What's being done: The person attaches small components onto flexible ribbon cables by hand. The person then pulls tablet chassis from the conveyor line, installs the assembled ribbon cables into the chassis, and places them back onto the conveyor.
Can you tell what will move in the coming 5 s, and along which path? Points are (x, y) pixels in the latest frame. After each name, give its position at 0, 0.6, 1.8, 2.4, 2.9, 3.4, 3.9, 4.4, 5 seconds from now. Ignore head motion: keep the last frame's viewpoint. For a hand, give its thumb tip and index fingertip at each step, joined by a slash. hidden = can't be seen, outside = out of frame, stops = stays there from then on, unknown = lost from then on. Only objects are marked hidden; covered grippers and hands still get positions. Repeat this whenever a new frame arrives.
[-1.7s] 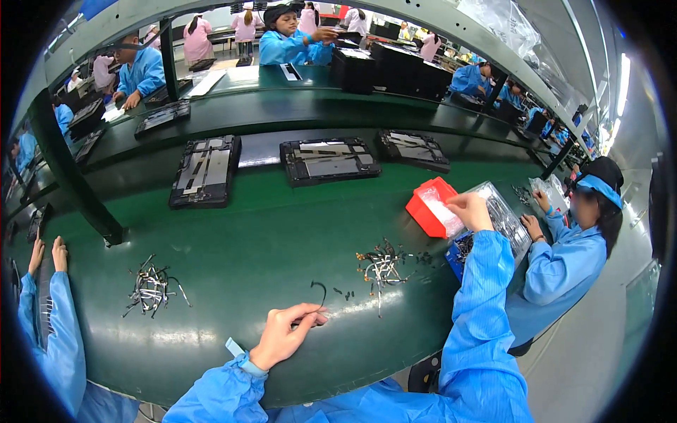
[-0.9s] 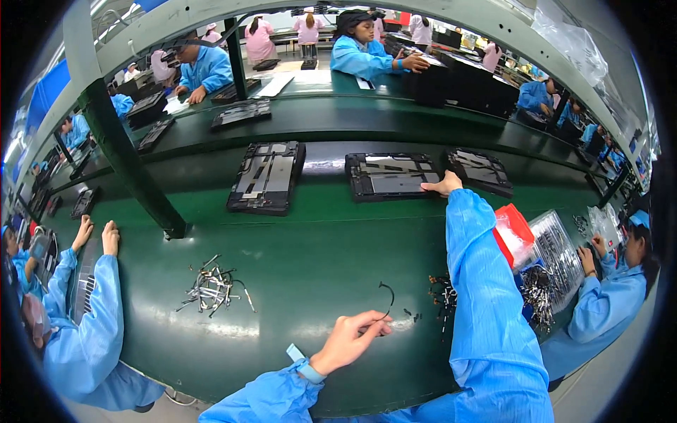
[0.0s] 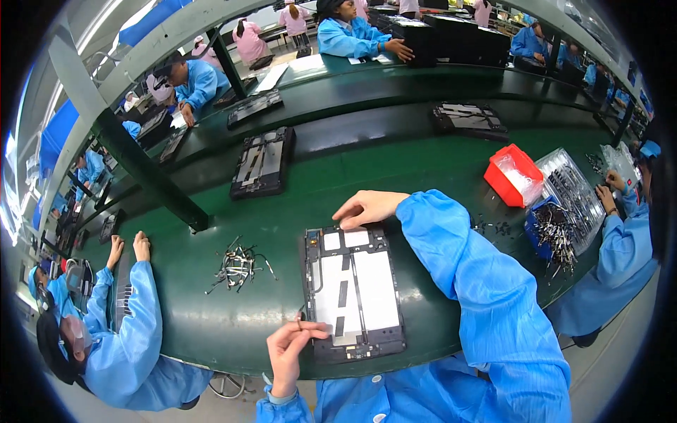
curved black ribbon cable: (303, 309) (343, 314) hidden (337, 300) (340, 300) (338, 293) stops
left hand: (305, 330)/(313, 325) (344, 327)/(354, 323) (317, 326)/(321, 307) (319, 324)/(327, 310) (318, 330)/(327, 314) (350, 330)/(355, 312) (346, 320)/(345, 305) (353, 322)/(347, 305) (353, 321)/(347, 306)
right hand: (341, 230)/(335, 219) (368, 272)/(360, 229) (340, 286)/(339, 282) (340, 292)/(338, 289) (343, 294)/(339, 290) (341, 286)/(336, 280) (345, 286)/(333, 279) (337, 279)/(338, 272) (338, 274)/(336, 261)

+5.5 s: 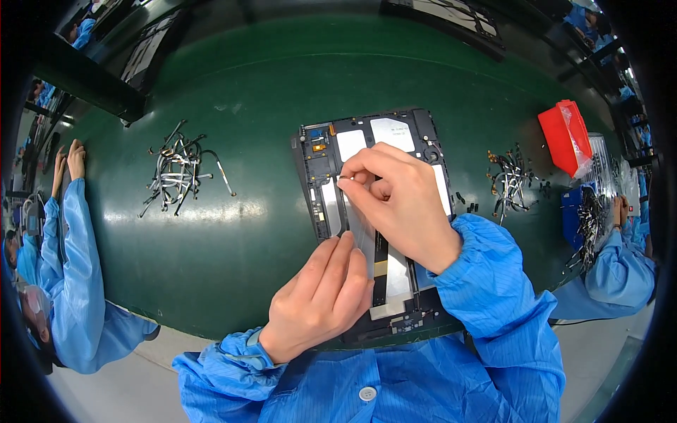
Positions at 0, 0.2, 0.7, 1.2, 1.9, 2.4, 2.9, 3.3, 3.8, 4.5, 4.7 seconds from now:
black tablet chassis: (371, 222) (371, 222) (371, 222) (371, 222) (371, 222) (371, 222) (392, 242) (416, 249) (516, 19) outside outside
black tablet chassis: (444, 19) (444, 19) (444, 19) (444, 19) (444, 19) (444, 19) (444, 19) (444, 19) (444, 19) outside outside
curved black ribbon cable: (344, 220) (344, 220) (344, 219) (344, 219) (342, 215) (344, 209) (342, 211) (349, 207) hidden hidden hidden
curved black ribbon cable: (222, 169) (222, 169) (222, 169) (222, 169) (222, 169) (222, 169) (260, 179) (263, 193) stops
left hand: (360, 274)/(354, 252) (359, 274)/(354, 254) (357, 273)/(354, 255) (358, 273)/(355, 254) (357, 272)/(354, 252) (270, 239)/(266, 215) (274, 231)/(270, 201) (344, 277)/(335, 229) (353, 171)/(343, 127) (374, 183)/(371, 143) (377, 184)/(372, 143)
right hand: (345, 183)/(348, 176) (347, 183)/(349, 175) (346, 183)/(348, 176) (345, 184)/(350, 179) (353, 203)/(341, 187) (456, 212)/(459, 170) (428, 245)/(453, 190) (445, 244)/(479, 173) (514, 35)/(533, 28) (364, 12)/outside (347, 16)/outside

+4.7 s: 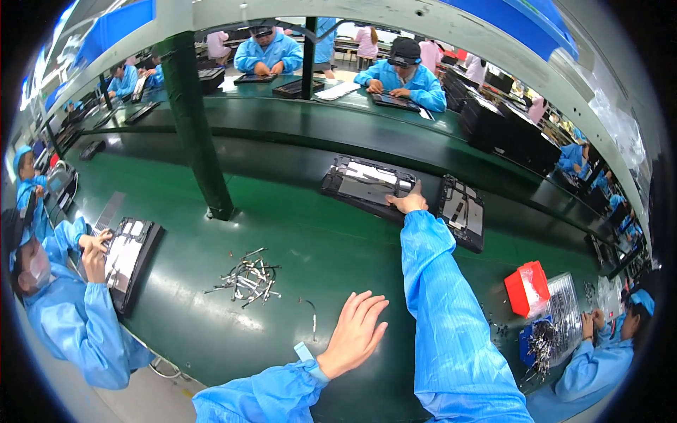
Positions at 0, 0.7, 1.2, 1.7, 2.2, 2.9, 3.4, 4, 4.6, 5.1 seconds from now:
black tablet chassis: (370, 187) (389, 223) (378, 323) stops
curved black ribbon cable: (313, 317) (313, 317) (313, 317) (338, 337) (370, 360) (394, 367) (399, 394) (405, 398) (402, 395) (321, 359)
clear backing film strip: hidden hidden hidden hidden hidden hidden hidden hidden (432, 374) (526, 282)
left hand: (385, 326)/(388, 302) (310, 298)/(316, 283) (299, 314)/(300, 304) (298, 296)/(294, 294) (363, 360)/(363, 354) (379, 392)/(381, 384) (390, 400)/(396, 390) (392, 409)/(408, 396) (378, 408)/(396, 397) (321, 382)/(329, 375)
right hand: (386, 201)/(423, 178) (432, 190)/(422, 179) (398, 275)/(388, 250) (390, 400)/(381, 390) (380, 385)/(382, 367) (413, 378)/(417, 366) (404, 398)/(409, 388) (409, 399)/(413, 391) (447, 374)/(450, 370) (531, 286)/(535, 284)

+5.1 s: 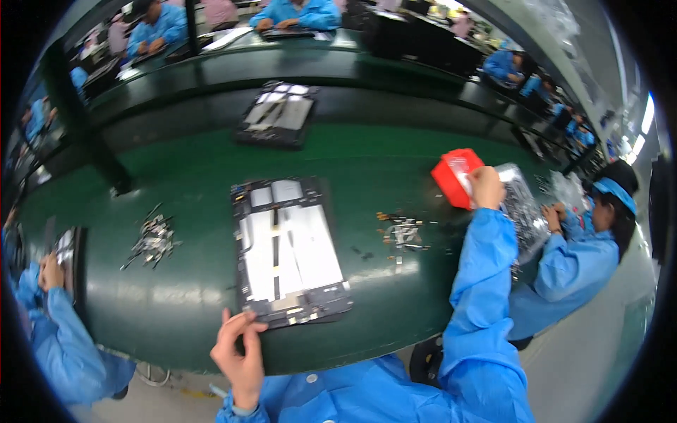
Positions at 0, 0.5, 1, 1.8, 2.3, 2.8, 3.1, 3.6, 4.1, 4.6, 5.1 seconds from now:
black tablet chassis: (288, 252) (296, 258) (300, 277) stops
curved black ribbon cable: (243, 301) (278, 310) (305, 344) (273, 299) (276, 300) (277, 300) (276, 289) (277, 286) stops
left hand: (249, 327)/(253, 317) (284, 343)/(286, 333) (302, 365)/(302, 351) (258, 325)/(262, 308) (265, 328)/(263, 317) (296, 339)/(285, 340) (296, 331)/(286, 322) (289, 322)/(283, 312) stops
right hand: (471, 179)/(476, 176) (340, 303)/(337, 266) (317, 342)/(291, 331) (282, 292)/(281, 288) (284, 295)/(283, 288) (283, 296)/(277, 289) (276, 275)/(272, 268) (274, 275)/(268, 266) (272, 268)/(273, 261) (270, 267)/(271, 260) (276, 266)/(268, 245)

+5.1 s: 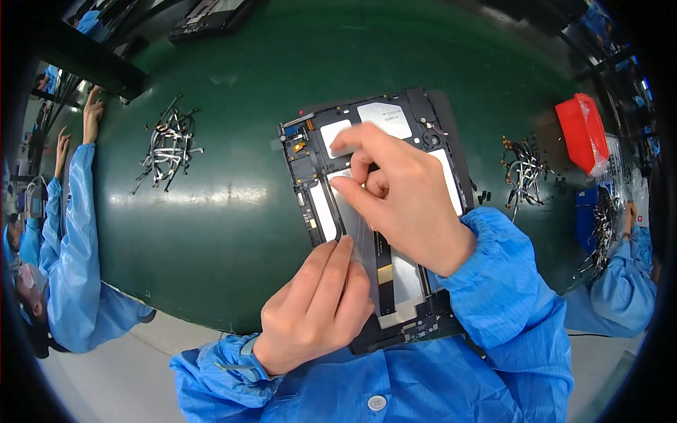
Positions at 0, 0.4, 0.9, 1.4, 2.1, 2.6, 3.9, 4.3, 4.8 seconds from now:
black tablet chassis: (378, 214) (378, 214) (386, 222) (387, 174) outside outside stops
curved black ribbon cable: (337, 219) (338, 220) (346, 221) (346, 151) hidden hidden hidden hidden hidden
left hand: (348, 278)/(347, 265) (354, 277)/(351, 262) (290, 294)/(290, 269) (437, 377)/(476, 346) (521, 401)/(543, 376) (466, 370)/(471, 356) (462, 235)/(480, 223) (476, 207)/(493, 192) (461, 242)/(490, 220)
right hand: (342, 192)/(333, 157) (363, 220)/(338, 187) (443, 300)/(456, 293) (418, 288)/(418, 234) (344, 23)/outside (515, 57)/(497, 32) (544, 164)/(544, 145) (517, 178)/(517, 152) (507, 230)/(516, 216)

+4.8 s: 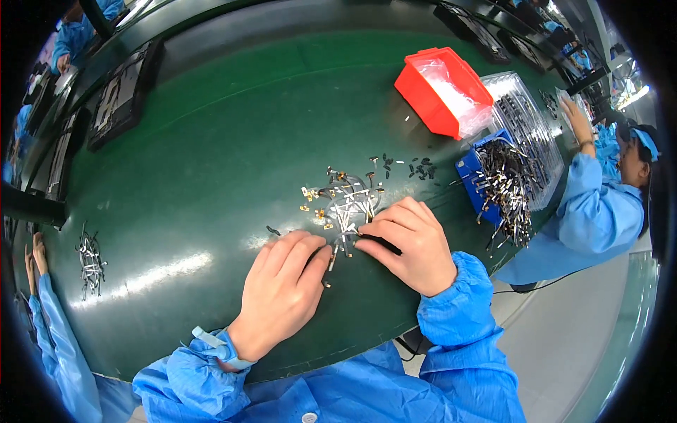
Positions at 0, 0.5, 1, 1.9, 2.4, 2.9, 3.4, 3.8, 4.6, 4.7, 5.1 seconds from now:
ribbon cable with gold connector: (351, 232) (403, 236) (350, 247) (277, 262) (276, 263) (286, 265) (290, 270) (290, 268) (283, 268) stops
small black component: hidden hidden hidden (292, 239) (292, 239) (292, 239) (274, 262) (280, 262) (272, 264) (275, 264) hidden
left hand: (309, 278)/(326, 249) (315, 277)/(336, 253) (293, 273)/(304, 254) (285, 304)/(285, 293) (285, 312)/(277, 295) (289, 311)/(283, 296) (286, 309)/(279, 299) (284, 312)/(281, 301) (280, 311)/(281, 304) (279, 310)/(280, 303) (280, 308)/(281, 299)
right hand: (363, 247)/(366, 230) (417, 197)/(416, 195) (352, 217)/(350, 214) (320, 251)/(315, 244) (322, 255)/(321, 248) (328, 255)/(314, 245) (293, 262)/(282, 257) (304, 271)/(287, 260) (287, 271)/(291, 262) (287, 268)/(292, 260) (287, 265)/(287, 257)

